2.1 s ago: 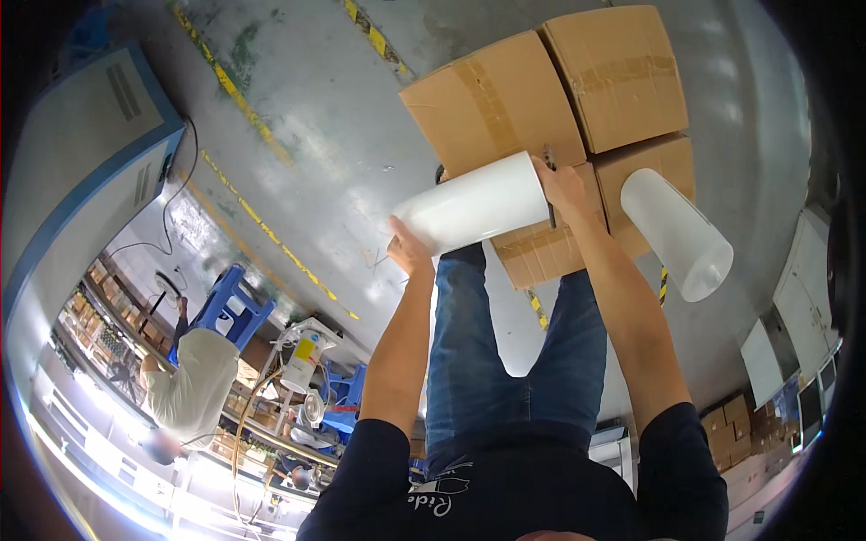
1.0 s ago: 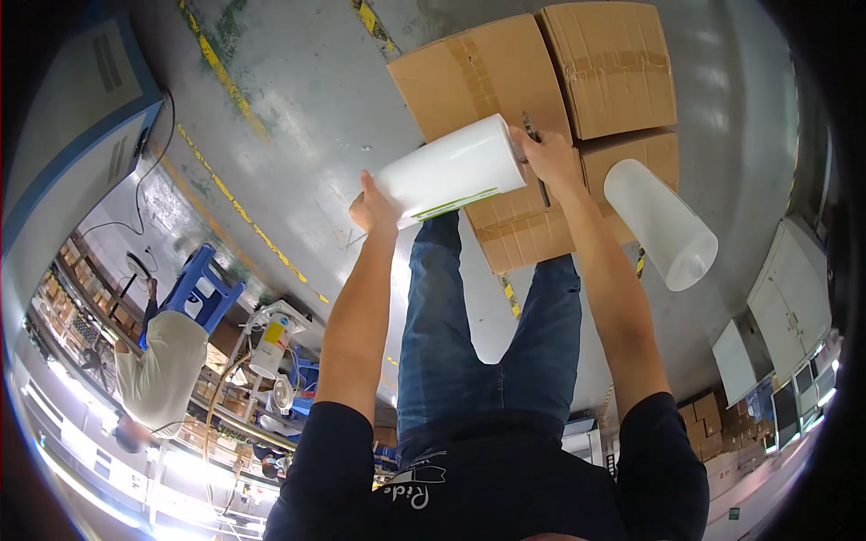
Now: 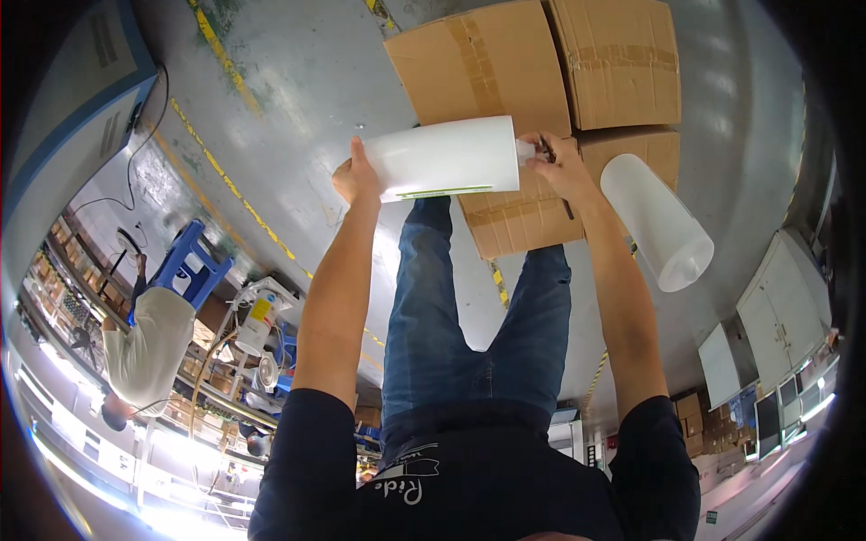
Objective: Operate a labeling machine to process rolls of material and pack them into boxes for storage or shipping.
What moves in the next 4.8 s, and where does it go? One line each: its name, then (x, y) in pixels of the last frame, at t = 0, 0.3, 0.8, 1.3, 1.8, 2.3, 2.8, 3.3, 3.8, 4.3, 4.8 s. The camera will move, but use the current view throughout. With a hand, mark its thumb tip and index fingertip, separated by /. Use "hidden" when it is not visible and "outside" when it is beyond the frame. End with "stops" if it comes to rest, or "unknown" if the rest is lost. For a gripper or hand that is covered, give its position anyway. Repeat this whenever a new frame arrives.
red and black handled pliers: (552, 162) (551, 171) (553, 193) (557, 188) (544, 184) (546, 180) (547, 199) (543, 179) (546, 183) (552, 178) (551, 190)
left hand: (355, 141)/(370, 167) (362, 130)/(371, 159) (357, 129)/(365, 155) (356, 129)/(363, 151) (357, 128)/(364, 150) (354, 128)/(360, 150) stops
right hand: (532, 156)/(527, 146) (537, 157)/(535, 148) (534, 160)/(528, 151) (537, 160)/(534, 154) (525, 150)/(524, 154) (527, 153)/(528, 145) (524, 153)/(523, 153) (530, 154)/(528, 155) (521, 160)/(527, 163) (524, 164)/(524, 161) (523, 155)/(520, 153)

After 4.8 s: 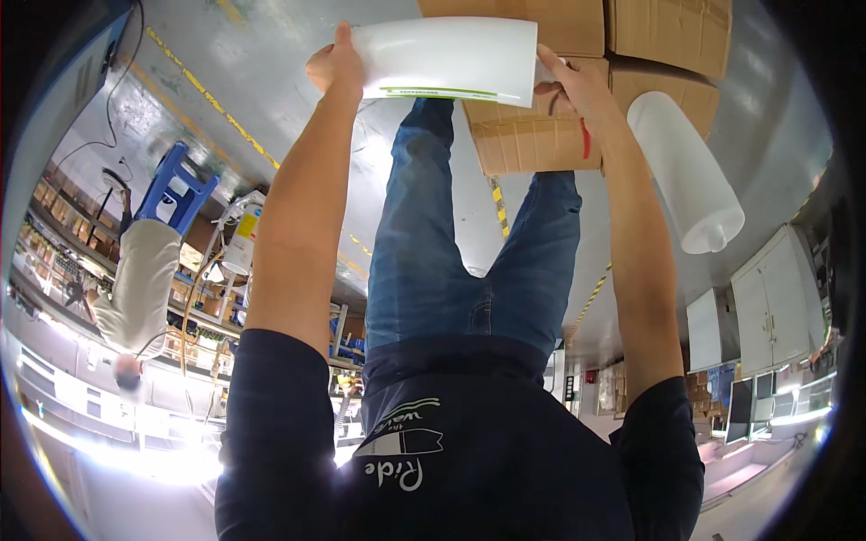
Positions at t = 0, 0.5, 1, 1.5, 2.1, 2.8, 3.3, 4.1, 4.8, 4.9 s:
white cartridge with green label: (445, 60) (446, 60) (449, 61) (450, 69) (448, 73) (446, 73) (439, 82) (430, 71) (428, 54) (432, 53)
red and black handled pliers: (572, 111) (578, 119) (579, 110) (588, 115) (587, 116) (585, 112) (587, 130) (604, 173) (617, 212) (641, 303)
small white nozzle cap: (544, 70) (554, 66) (559, 61) (556, 62) hidden hidden hidden hidden (611, 191) (644, 278)
left hand: (347, 29)/(345, 53) (341, 29)/(345, 49) (347, 23)/(344, 48) (341, 25)/(336, 48) (340, 23)/(334, 46) (341, 23)/(333, 46) (338, 25)/(329, 47) (333, 29)/(327, 50) stops
right hand: (544, 68)/(540, 65) (548, 61)/(542, 65) (544, 69)/(544, 58) (558, 58)/(554, 66) (564, 57)/(564, 67) (580, 67)/(574, 67) (553, 52)/(559, 48) (524, 81)/(519, 57) (582, 194)/(608, 173) (619, 273)/(651, 259)

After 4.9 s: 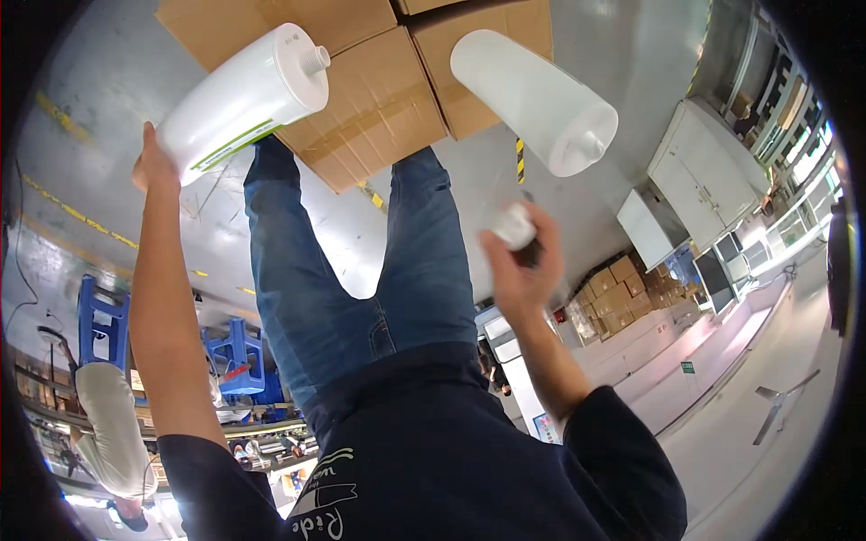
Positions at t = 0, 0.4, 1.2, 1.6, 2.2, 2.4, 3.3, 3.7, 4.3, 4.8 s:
white cartridge with green label: (244, 103) (245, 99) (251, 98) (255, 99) (337, 276) (377, 350) (294, 416) (243, 438) (196, 415) (186, 389)
red and black handled pliers: (528, 252) (614, 181) (555, 238) (371, 122) (478, 235) (495, 263) (244, 392) (194, 413) (154, 378) (148, 355)
small white nozzle cap: (513, 227) (605, 157) (596, 152) (596, 152) hidden hidden hidden hidden hidden hidden
left hand: (146, 127)/(157, 146) (145, 126)/(155, 146) (151, 129)/(165, 147) (164, 123)/(186, 148) (289, 346)/(304, 336) (352, 394)/(363, 374) (311, 429)/(294, 416) (272, 450)/(254, 439) (222, 431)/(211, 421) (202, 404)/(200, 394)
right hand: (487, 233)/(517, 202) (589, 155)/(613, 148) (518, 208)/(534, 190) (326, 35)/(338, 56) (436, 182)/(419, 167) (438, 237)/(416, 223) (241, 401)/(240, 385) (192, 411)/(196, 402) (165, 373)/(166, 362) (171, 354)/(162, 340)

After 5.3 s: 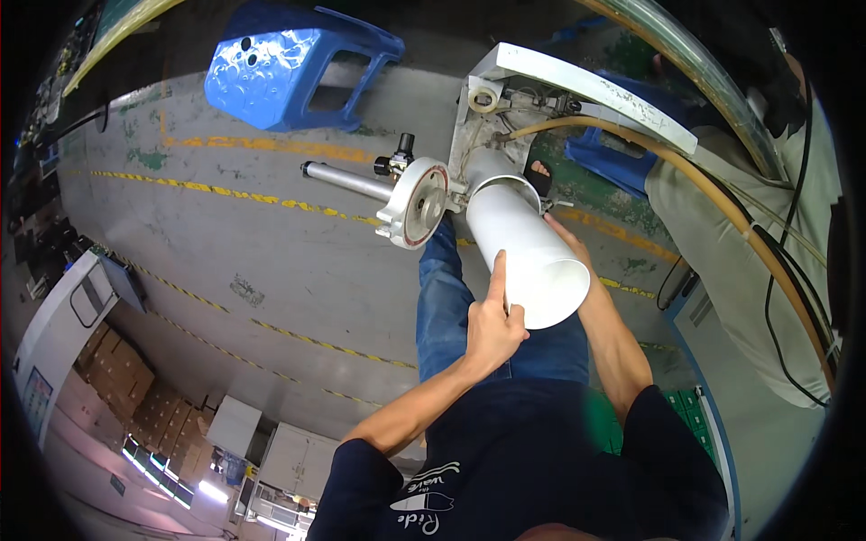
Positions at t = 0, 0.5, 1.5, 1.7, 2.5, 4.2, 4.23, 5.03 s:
white cartridge with green label: (525, 254) (511, 209) (511, 209) (511, 209) hidden hidden hidden hidden
red and black handled pliers: (566, 259) (557, 283) (542, 345) (545, 346) (547, 211) (520, 129) (514, 128) (531, 127)
dispenser lid with air cylinder and gauge: (411, 200) (411, 200) (433, 219) (483, 225) (533, 216) (511, 226) (509, 227) (534, 219)
left hand: (508, 315)/(501, 261) (484, 268)/(477, 240) (334, 191)/(336, 190) (391, 261)/(379, 239) (481, 412)/(455, 349) (559, 334)/(553, 333) (559, 334)/(553, 333) (550, 347)/(546, 348)
right hand: (550, 223)/(540, 233) (540, 219)/(538, 234) (535, 340)/(546, 333) (530, 329)/(542, 322) (551, 199)/(565, 210) (512, 148)/(510, 120) (510, 147)/(508, 118) (550, 225)/(542, 205)

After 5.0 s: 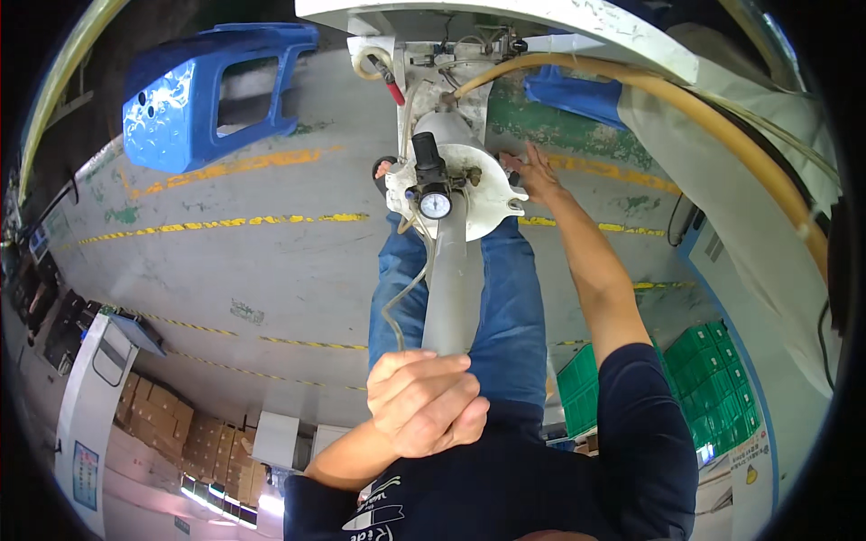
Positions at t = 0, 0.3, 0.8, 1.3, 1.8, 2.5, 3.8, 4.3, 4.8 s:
dispenser lid with air cylinder and gauge: (453, 199) (450, 200) (448, 206) (450, 208) (453, 203) (456, 196) (475, 192) (466, 189) (463, 190)
metal swing bolt with wing nut: hidden (519, 181) (532, 202) (517, 197) (528, 200) (521, 189) hidden hidden (511, 157)
left hand: (490, 379)/(481, 384) (486, 382)/(477, 387) (493, 365)/(489, 375) (545, 331)/(544, 338) unknown
right hand: (520, 179)/(505, 158) (527, 196)/(524, 187) (521, 224)/(521, 206) (504, 204)/(526, 199) (517, 211)/(553, 189) (520, 206)/(543, 201) (494, 204)/(504, 192) (519, 181)/(527, 172) (499, 180)/(514, 189)

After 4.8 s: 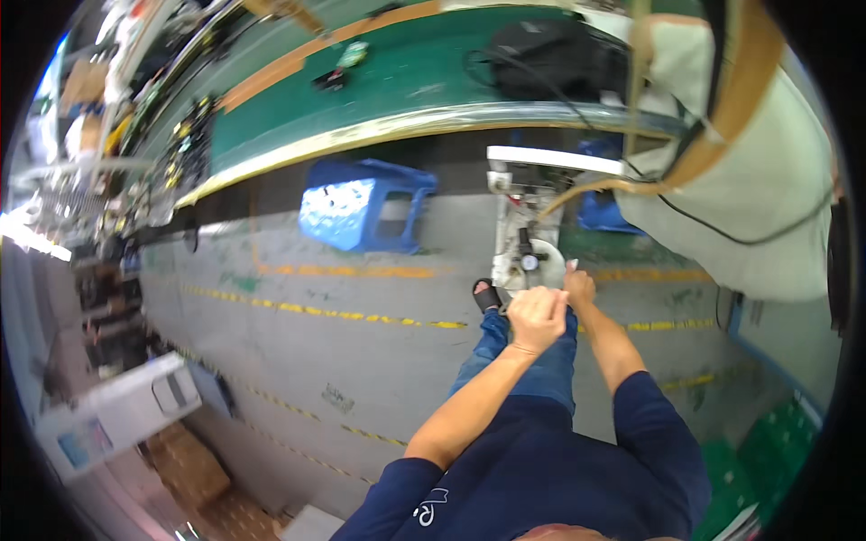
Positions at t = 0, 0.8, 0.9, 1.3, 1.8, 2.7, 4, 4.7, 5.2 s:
metal swing bolt with wing nut: (571, 266) (576, 270) (577, 271) (593, 265) (582, 276) (592, 278) (571, 278) (567, 278) (581, 276)
right hand: (563, 281)/(573, 287) (568, 290)/(582, 277) (567, 281)/(579, 279) (584, 268)/(587, 281) (568, 286)/(582, 283) (590, 264)/(574, 284) (568, 309)/(572, 283) (559, 281)/(576, 289) (570, 272)/(580, 283)

